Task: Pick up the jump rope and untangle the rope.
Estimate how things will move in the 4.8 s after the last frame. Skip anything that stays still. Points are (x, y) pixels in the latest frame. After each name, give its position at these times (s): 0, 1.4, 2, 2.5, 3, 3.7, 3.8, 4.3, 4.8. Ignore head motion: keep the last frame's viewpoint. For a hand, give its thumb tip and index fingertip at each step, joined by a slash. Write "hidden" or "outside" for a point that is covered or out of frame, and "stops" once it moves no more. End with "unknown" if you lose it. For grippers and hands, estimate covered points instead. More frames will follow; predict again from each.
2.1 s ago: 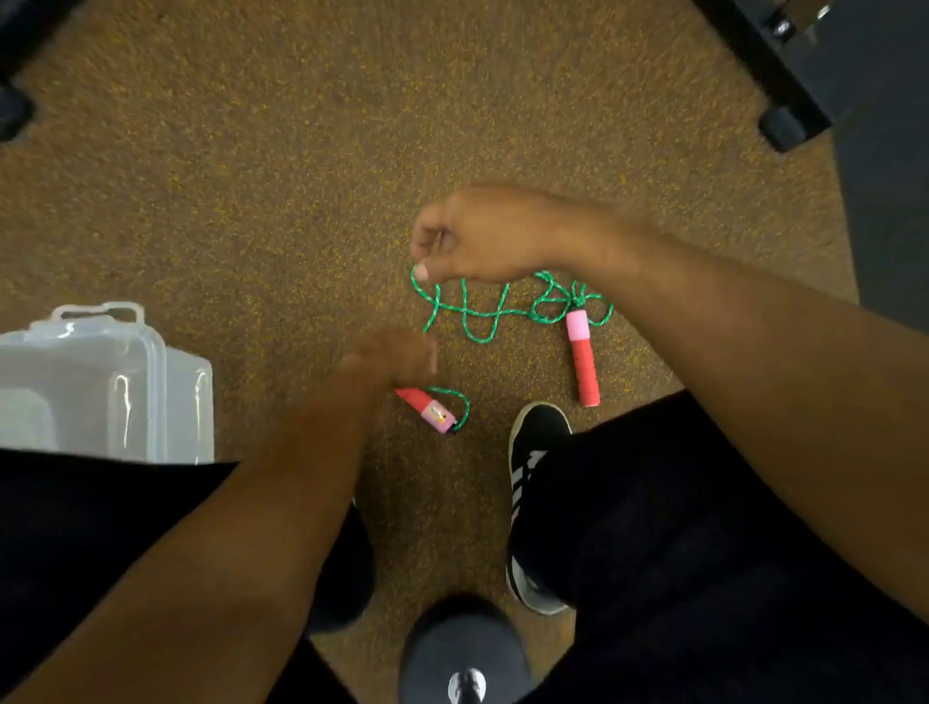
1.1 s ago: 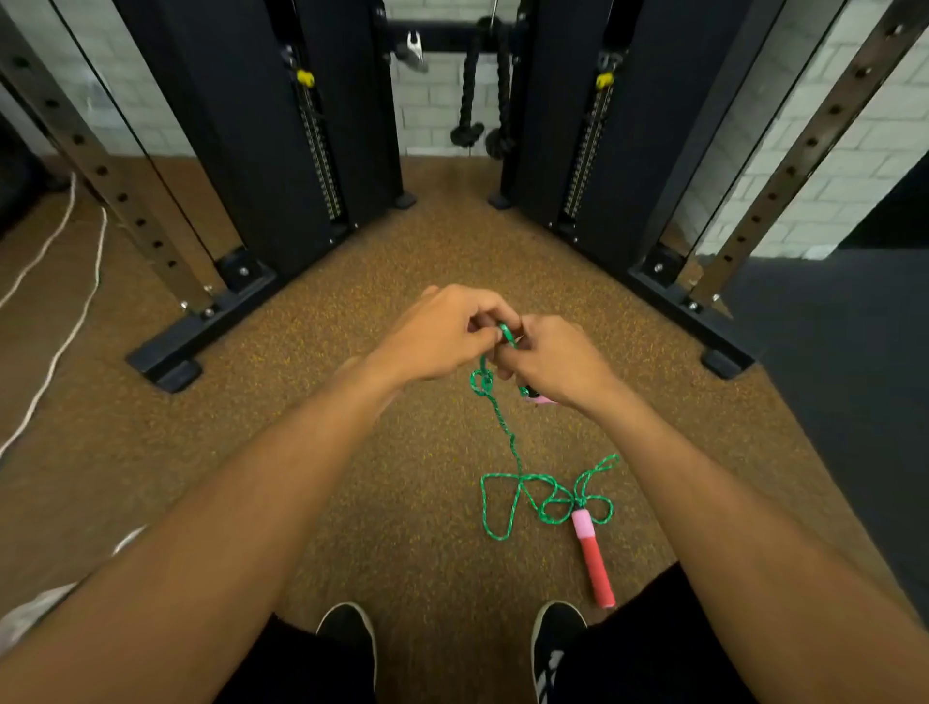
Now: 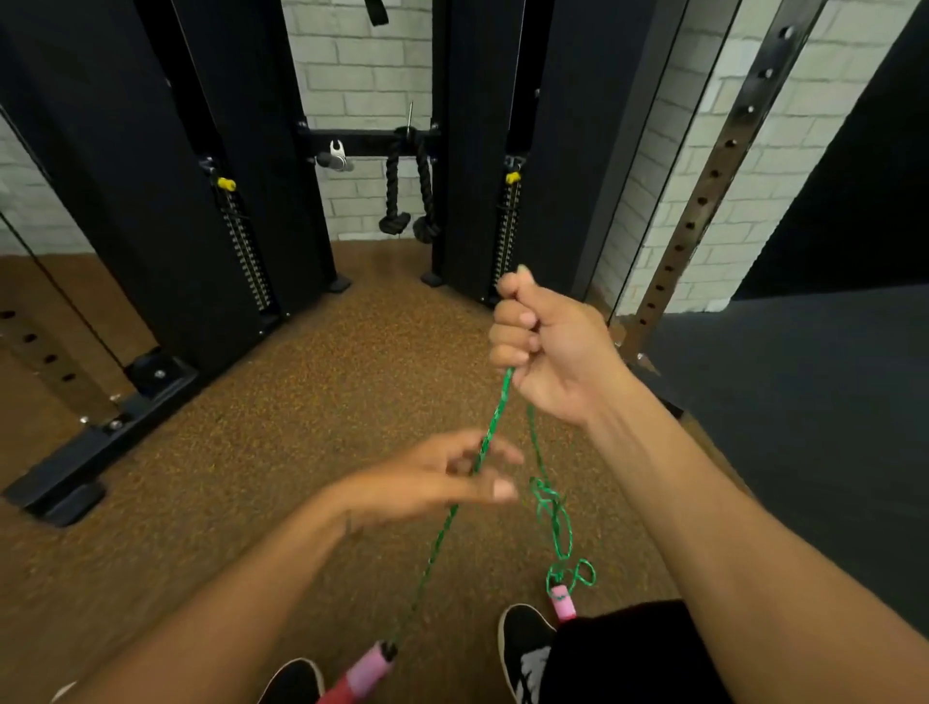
green jump rope with red and pink handles: (486, 450) (476, 461) (474, 485) (477, 470) (449, 472) (450, 447) (474, 468) (491, 476) (426, 476)
left hand: (505, 467)/(514, 464) (474, 475)/(477, 451) (464, 476)/(448, 488) (498, 409)/(490, 426) (476, 447)/(475, 422) (491, 379)/(495, 386) (483, 446)/(483, 456) (509, 535)/(466, 531) (460, 372)/(422, 353)
right hand: (520, 275)/(513, 287) (530, 264)/(526, 288) (495, 268)/(483, 296) (456, 311)/(449, 341) (458, 277)/(454, 300) (484, 216)/(471, 253) (526, 193)/(513, 225) (479, 233)/(465, 269) (451, 295)/(473, 330)

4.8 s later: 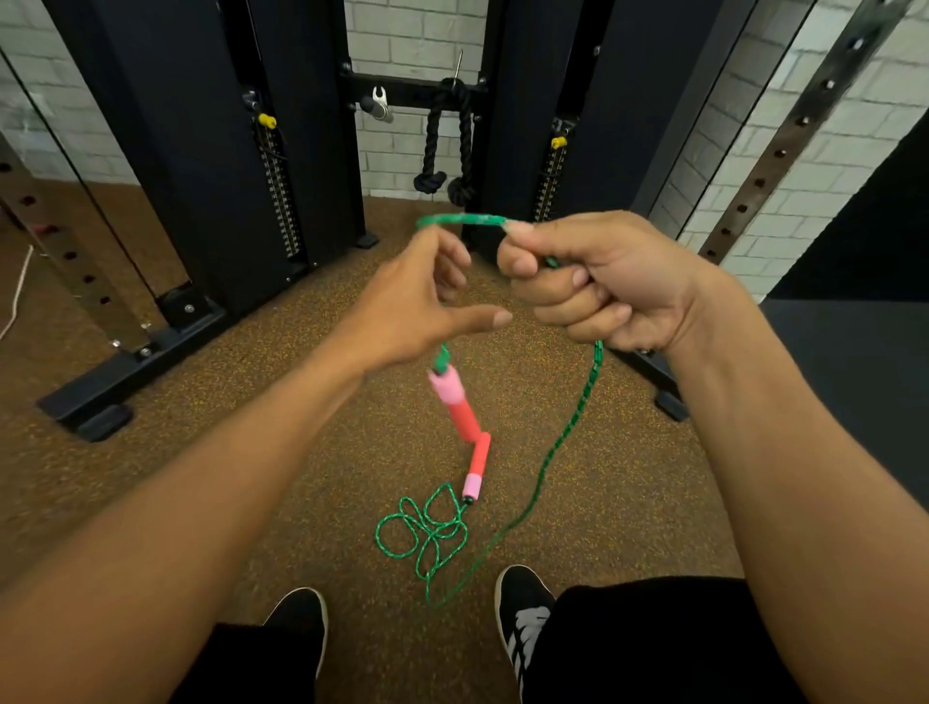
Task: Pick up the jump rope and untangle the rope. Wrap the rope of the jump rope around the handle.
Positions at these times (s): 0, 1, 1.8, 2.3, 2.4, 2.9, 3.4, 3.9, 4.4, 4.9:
green jump rope with red and pink handles: (462, 414) (437, 405) (472, 394) (442, 384) (452, 392) (496, 412) (475, 356) (438, 350) (422, 364) (440, 391)
left hand: (503, 317)/(466, 296) (448, 249)/(475, 276) (434, 313)/(438, 283) (454, 371)/(480, 319) (466, 381)/(500, 334) (539, 369)/(576, 347) (535, 276)/(589, 266) (475, 240)/(508, 209) (478, 284)/(501, 278) (521, 327)/(558, 321)
right hand: (512, 230)/(532, 266) (572, 353)/(572, 374) (515, 448)/(498, 467) (533, 388)/(517, 415) (542, 363)/(526, 390) (597, 245)/(592, 270) (569, 247)/(554, 270) (488, 312)/(482, 344) (478, 350)/(474, 371) (545, 262)/(542, 282)

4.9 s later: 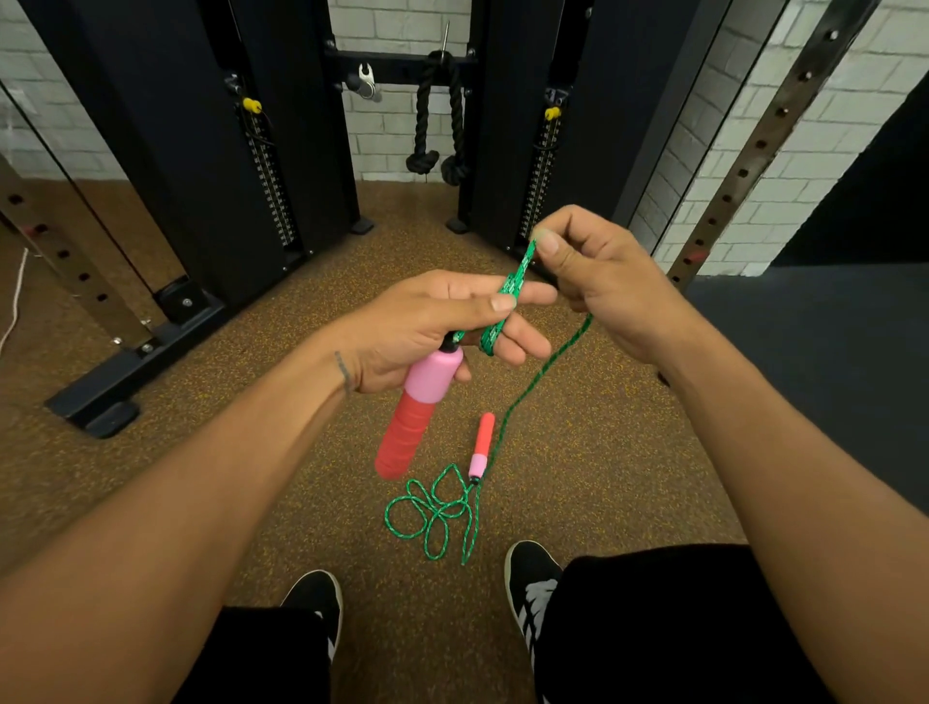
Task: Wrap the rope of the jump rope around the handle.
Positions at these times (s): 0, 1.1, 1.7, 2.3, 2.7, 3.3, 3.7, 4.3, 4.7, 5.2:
green jump rope with red and pink handles: (436, 370) (419, 357) (434, 378) (432, 362) (424, 347) (441, 375) (439, 372) (414, 358) (423, 368) (436, 377)
left hand: (514, 301)/(552, 294) (478, 278)/(502, 265) (494, 347)/(539, 313) (488, 311)/(534, 270) (468, 286)/(494, 251) (516, 314)/(554, 307) (510, 301)/(550, 286) (476, 291)/(496, 271) (494, 303)/(519, 303) (510, 317)/(548, 307)
right hand: (536, 233)/(534, 254) (480, 315)/(485, 350) (521, 267)/(526, 277) (489, 324)/(486, 346) (467, 359)/(466, 381) (545, 241)/(537, 267) (516, 315)/(503, 332) (476, 343)/(470, 360) (520, 273)/(512, 287) (523, 269)/(516, 287)

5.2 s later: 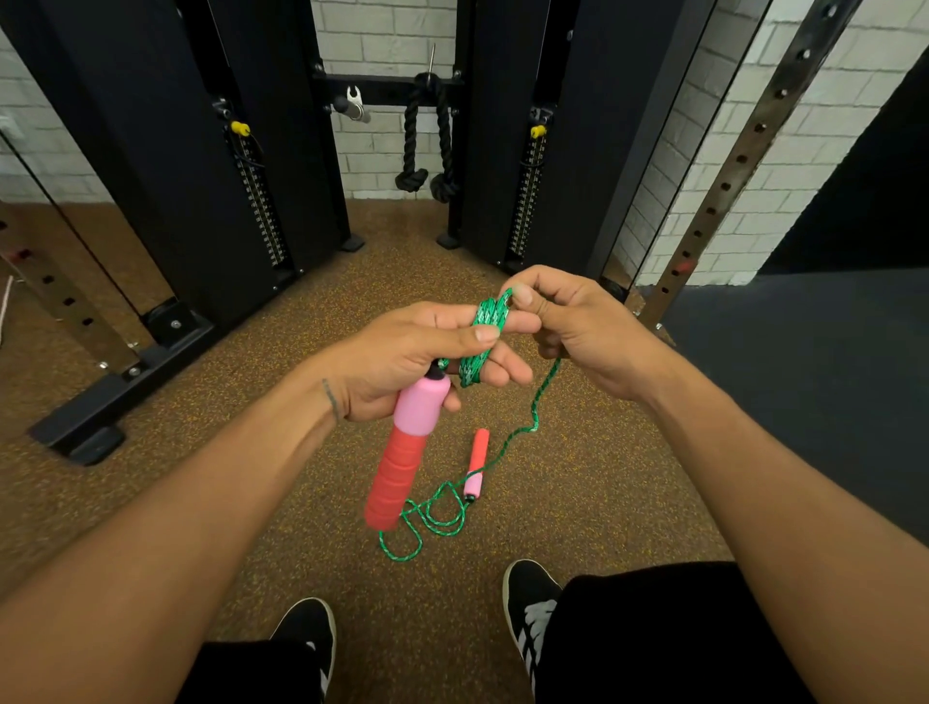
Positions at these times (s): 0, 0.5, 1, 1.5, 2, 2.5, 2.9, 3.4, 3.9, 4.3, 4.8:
green jump rope with red and pink handles: (424, 401) (415, 379) (429, 379) (399, 367) (404, 389) (407, 397) (409, 386) (387, 363) (392, 392) (406, 409) (405, 392)
left hand: (497, 338)/(535, 327) (470, 299)/(509, 279) (486, 292)/(520, 277) (448, 283)/(465, 270) (474, 318)/(483, 337) (482, 326)/(528, 344) (466, 307)/(510, 296) (424, 269)/(441, 247) (458, 323)/(478, 318) (491, 351)/(514, 343) (469, 321)/(504, 311)
right hand: (509, 289)/(503, 308) (486, 330)/(476, 353) (502, 319)/(495, 343) (454, 364)/(459, 393) (460, 347)/(466, 361) (496, 293)/(508, 306) (482, 310)/(482, 345) (431, 364)/(435, 400) (477, 322)/(476, 341) (506, 287)/(503, 304) (483, 323)/(458, 333)

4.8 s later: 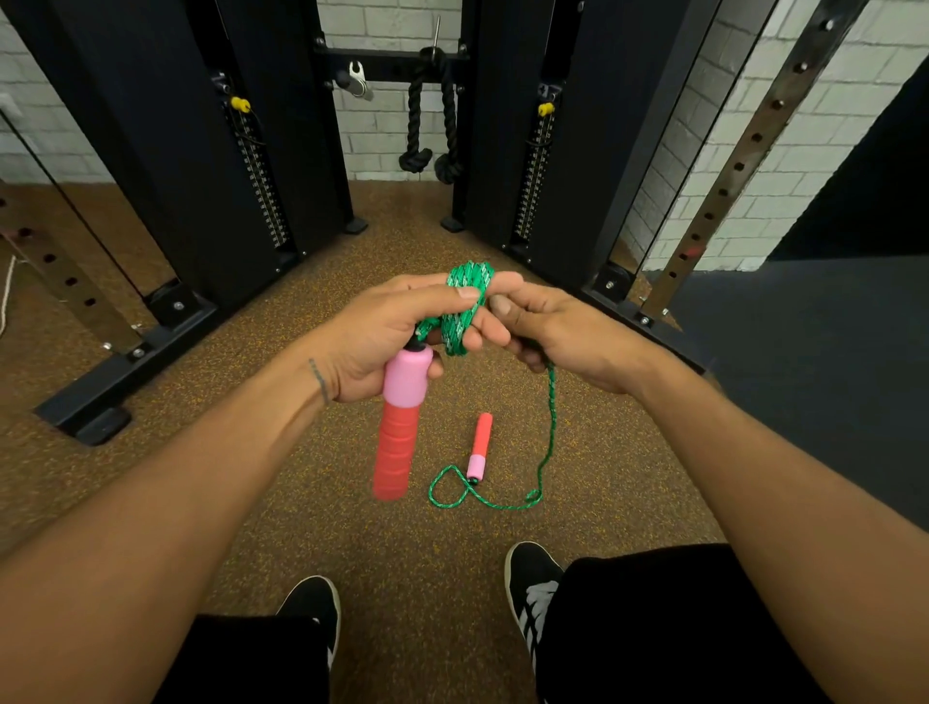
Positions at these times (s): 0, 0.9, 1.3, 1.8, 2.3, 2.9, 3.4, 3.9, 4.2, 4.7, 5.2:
green jump rope with red and pink handles: (409, 372) (401, 353) (406, 371) (399, 367) (402, 374) (414, 349) (401, 358) (401, 376) (412, 384) (412, 393) (415, 364)
left hand: (476, 298)/(512, 289) (450, 319)/(472, 262) (467, 350)/(493, 284) (485, 324)/(493, 318) (487, 339)/(518, 326) (468, 285)/(507, 249) (456, 315)/(480, 269) (464, 354)/(499, 317) (480, 354)/(510, 334) (492, 350)/(524, 342) (476, 299)/(510, 274)
right hand: (490, 302)/(464, 312) (453, 359)/(444, 376) (467, 346)/(464, 358) (484, 301)/(487, 308) (505, 263)/(510, 278) (465, 315)/(450, 335) (447, 346)/(459, 378) (483, 295)/(487, 310) (487, 276)/(495, 286) (500, 282)/(495, 298) (471, 309)/(452, 313)

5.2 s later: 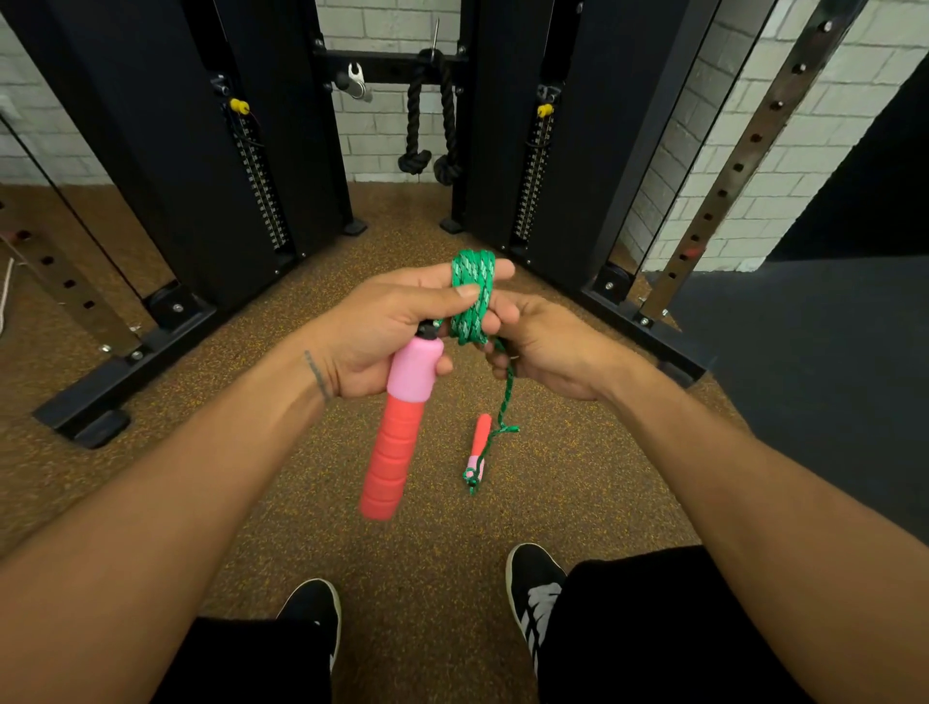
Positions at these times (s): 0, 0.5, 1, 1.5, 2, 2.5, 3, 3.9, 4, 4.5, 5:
green jump rope with red and pink handles: (417, 366) (393, 344) (407, 361) (388, 324) (408, 371) (406, 382) (394, 328) (412, 384) (411, 385) (412, 384) (395, 337)
left hand: (478, 300)/(511, 275) (444, 273)/(464, 255) (468, 298)/(488, 272) (425, 255)/(449, 252) (484, 308)/(507, 316) (489, 312)/(528, 319) (426, 226)/(463, 225) (494, 317)/(509, 334) (495, 318)/(516, 334) (492, 315)/(530, 317) (432, 234)/(478, 235)
right hand: (472, 310)/(453, 314) (447, 343)/(446, 366) (483, 315)/(484, 334) (478, 368)/(478, 386) (494, 290)/(502, 301) (502, 263)/(504, 297) (439, 325)/(461, 378) (499, 288)/(499, 296) (498, 285)/(502, 290) (496, 284)/(492, 297) (447, 326)/(439, 350)

